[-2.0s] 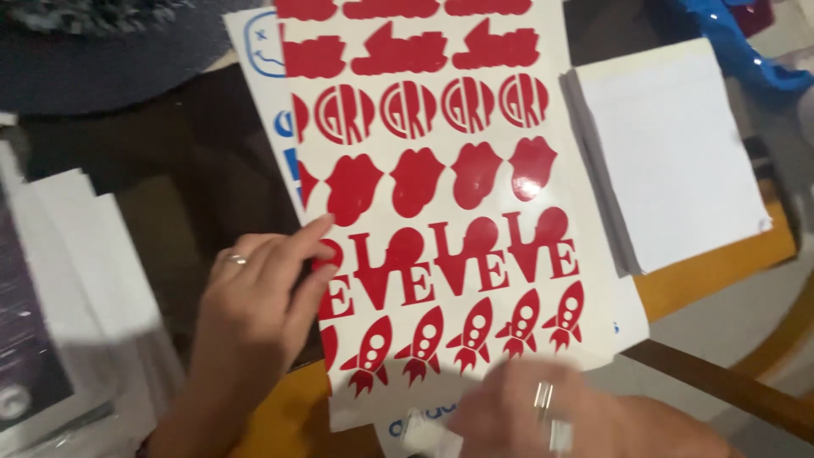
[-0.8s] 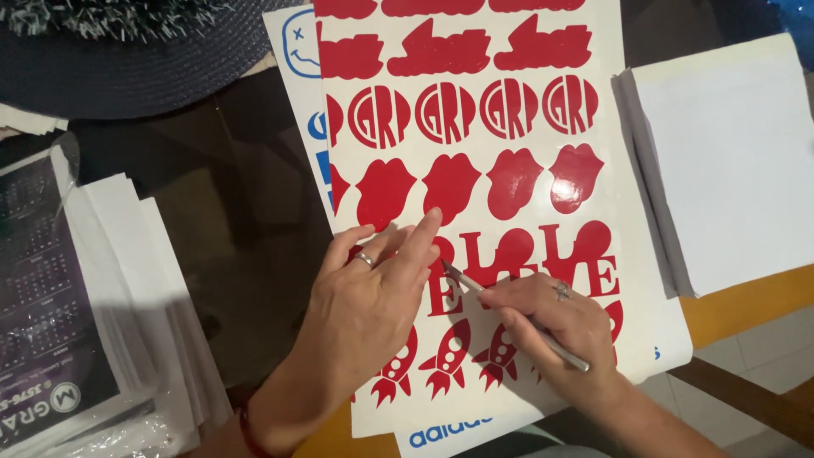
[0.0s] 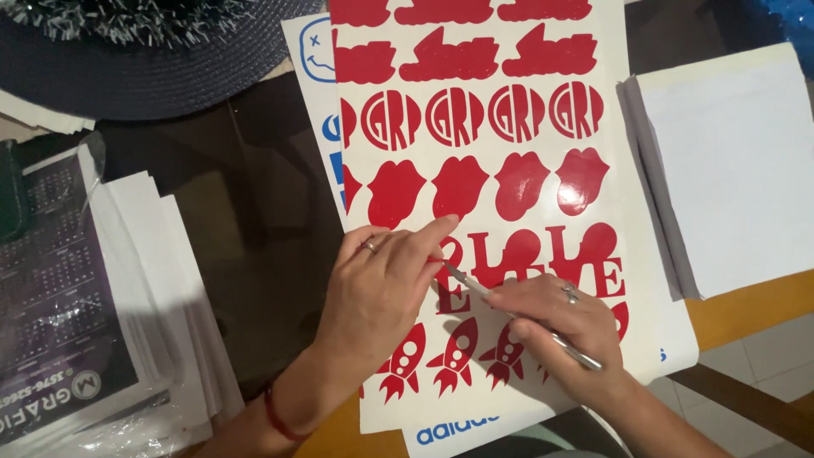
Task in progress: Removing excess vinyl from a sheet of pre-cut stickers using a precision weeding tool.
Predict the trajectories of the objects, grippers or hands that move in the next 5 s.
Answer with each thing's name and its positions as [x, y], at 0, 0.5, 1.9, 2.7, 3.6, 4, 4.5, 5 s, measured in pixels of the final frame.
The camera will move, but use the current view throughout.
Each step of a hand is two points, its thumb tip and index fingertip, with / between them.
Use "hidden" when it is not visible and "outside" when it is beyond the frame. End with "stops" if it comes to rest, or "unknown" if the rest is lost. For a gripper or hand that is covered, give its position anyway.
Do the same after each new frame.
silver craft knife: [521, 317] [505, 337] [512, 325] [602, 340] [569, 323] [571, 318] [604, 333] [594, 294]
small wad of red vinyl scraps: [436, 260] [400, 245] [430, 270] [449, 252] [468, 264] [475, 260] [478, 260] hidden
left hand: [439, 257]/[450, 221] [395, 247]/[408, 223] [419, 270]/[437, 264] [437, 260]/[441, 267] [473, 271]/[475, 249] [480, 267]/[485, 248] [468, 257]/[471, 265] [478, 256]/[489, 245]
right hand: [514, 319]/[493, 300] [498, 340]/[476, 327] [505, 329]/[480, 315] [599, 328]/[567, 324] [557, 307]/[538, 317] [559, 310]/[538, 312] [594, 313]/[569, 324] [589, 276]/[564, 289]

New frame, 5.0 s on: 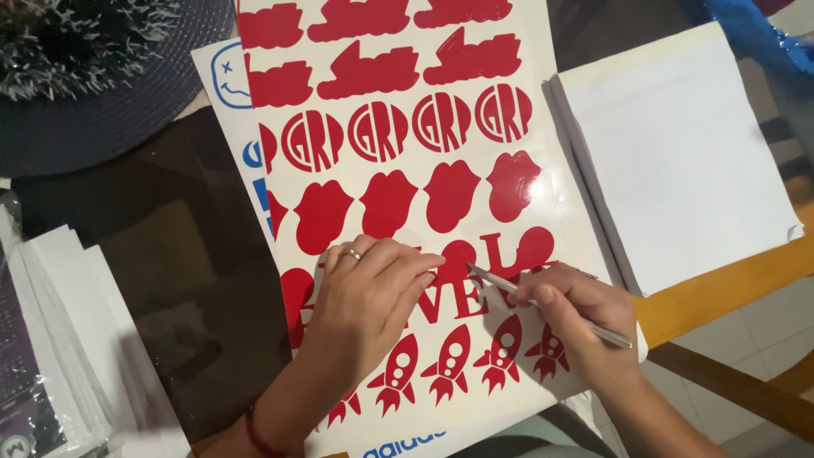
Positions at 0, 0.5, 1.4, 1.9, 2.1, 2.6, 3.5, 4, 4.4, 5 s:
silver craft knife: [548, 305] [545, 304] [635, 311] [607, 323] [607, 322] [599, 319] [636, 335] [645, 343] [641, 322] [630, 312]
small wad of red vinyl scraps: hidden hidden [450, 255] hidden hidden hidden [539, 247] [559, 284] [541, 250] [552, 255]
left hand: [426, 274]/[438, 261] [453, 260]/[458, 253] [438, 250]/[444, 253] [481, 283]/[499, 273] [483, 285]/[510, 274] [485, 282]/[522, 260] [522, 247]/[539, 241] [552, 287]/[561, 275] [530, 252]/[537, 242] [518, 262]/[528, 260]
right hand: [541, 287]/[520, 300] [537, 287]/[516, 300] [654, 300]/[618, 308] [598, 299]/[577, 320] [594, 297]/[571, 318] [581, 299]/[563, 313] [631, 314]/[600, 322] [647, 337]/[612, 336] [631, 299]/[608, 300] [617, 283]/[595, 295]

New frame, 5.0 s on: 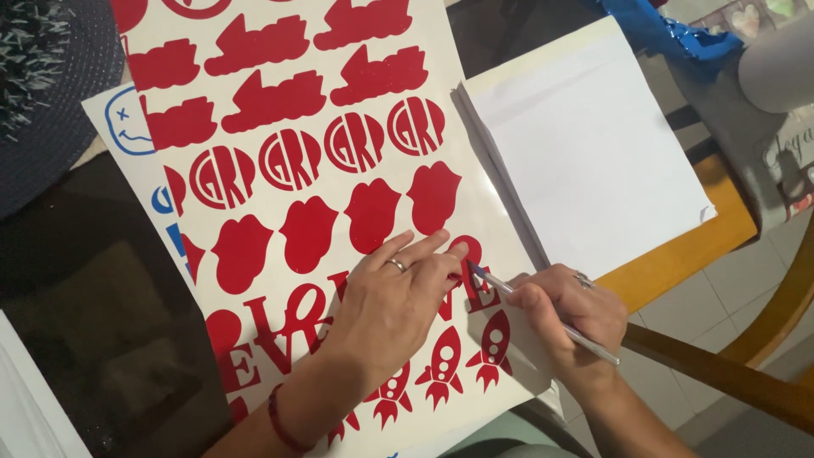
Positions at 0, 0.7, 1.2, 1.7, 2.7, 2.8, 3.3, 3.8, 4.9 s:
silver craft knife: [543, 313] [555, 320] [567, 333] [577, 326] [609, 267] [609, 267] [530, 241] [530, 251] [516, 300]
small wad of red vinyl scraps: [460, 266] [472, 270] [462, 278] [429, 237] [400, 222] [402, 220] [448, 262] [463, 296] [457, 282]
left hand: [436, 275]/[447, 271] [464, 283]/[471, 273] [449, 279]/[461, 266] [416, 241]/[431, 224] [391, 228]/[400, 209] [394, 231]/[402, 209] [429, 275]/[452, 238] [448, 304]/[484, 253] [451, 283]/[451, 261]
right hand: [526, 287]/[513, 299] [547, 304]/[525, 308] [574, 331]/[545, 328] [569, 335]/[557, 320] [600, 288]/[574, 255] [598, 316]/[558, 268] [485, 272]/[493, 231] [479, 265]/[492, 253] [470, 322]/[477, 310]

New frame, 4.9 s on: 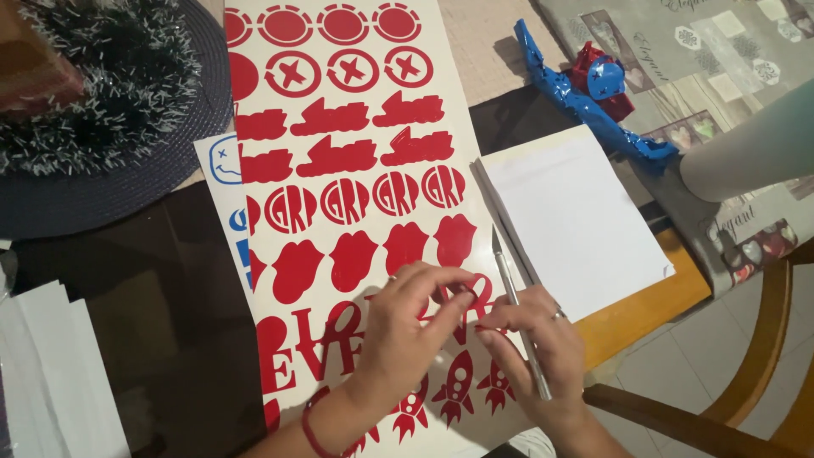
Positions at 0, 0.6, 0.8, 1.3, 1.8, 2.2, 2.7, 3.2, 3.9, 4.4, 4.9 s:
silver craft knife: [520, 313] [539, 297] [553, 293] [652, 166] [625, 99] [628, 76] [650, 81] [506, 327] [495, 329] [499, 330] [547, 306]
small wad of red vinyl scraps: [473, 296] [500, 321] [499, 321] hidden hidden hidden hidden hidden hidden hidden hidden
left hand: [468, 297]/[470, 279] [493, 326]/[499, 316] [493, 329]/[502, 315] [466, 288]/[483, 267] [450, 275]/[463, 272] [452, 279]/[463, 275] [409, 250]/[423, 261] [414, 273]/[425, 266] [420, 278]/[431, 273] [435, 283]/[432, 276] [462, 298]/[468, 291]
right hand: [482, 331]/[488, 322] [506, 323]/[510, 318] [501, 323]/[516, 299] [623, 163]/[611, 162] [609, 81]/[599, 78] [612, 85]/[615, 74] [638, 85]/[629, 76] [498, 328]/[491, 325] [494, 334]/[480, 321] [500, 337]/[485, 320] [479, 313]/[478, 289]

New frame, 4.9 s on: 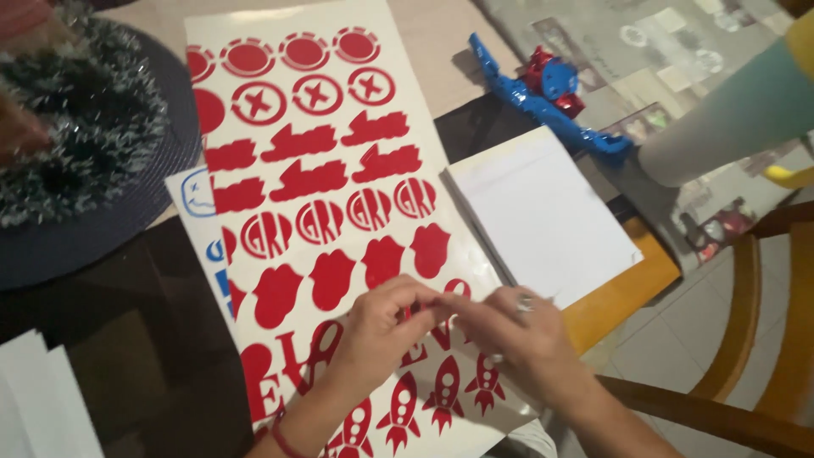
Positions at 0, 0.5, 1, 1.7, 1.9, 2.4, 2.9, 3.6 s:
silver craft knife: [524, 309] [600, 191] [531, 240] [436, 306] [400, 309] [390, 304] [399, 310] [394, 273]
teal tumbler with yellow handle: [753, 108] [753, 108] [753, 108] [753, 108] [753, 108] [753, 108] [753, 108] outside
left hand: [442, 310]/[448, 302] [444, 306]/[459, 283] [430, 293]/[448, 280] [435, 310]/[451, 321] [403, 291]/[410, 318] [392, 290]/[399, 318] [400, 288]/[409, 316] [406, 272]/[415, 294]
right hand: [461, 323]/[456, 300] [553, 184]/[545, 175] [591, 75]/[572, 74] [455, 388]/[433, 367] [611, 240]/[637, 206] outside outside outside

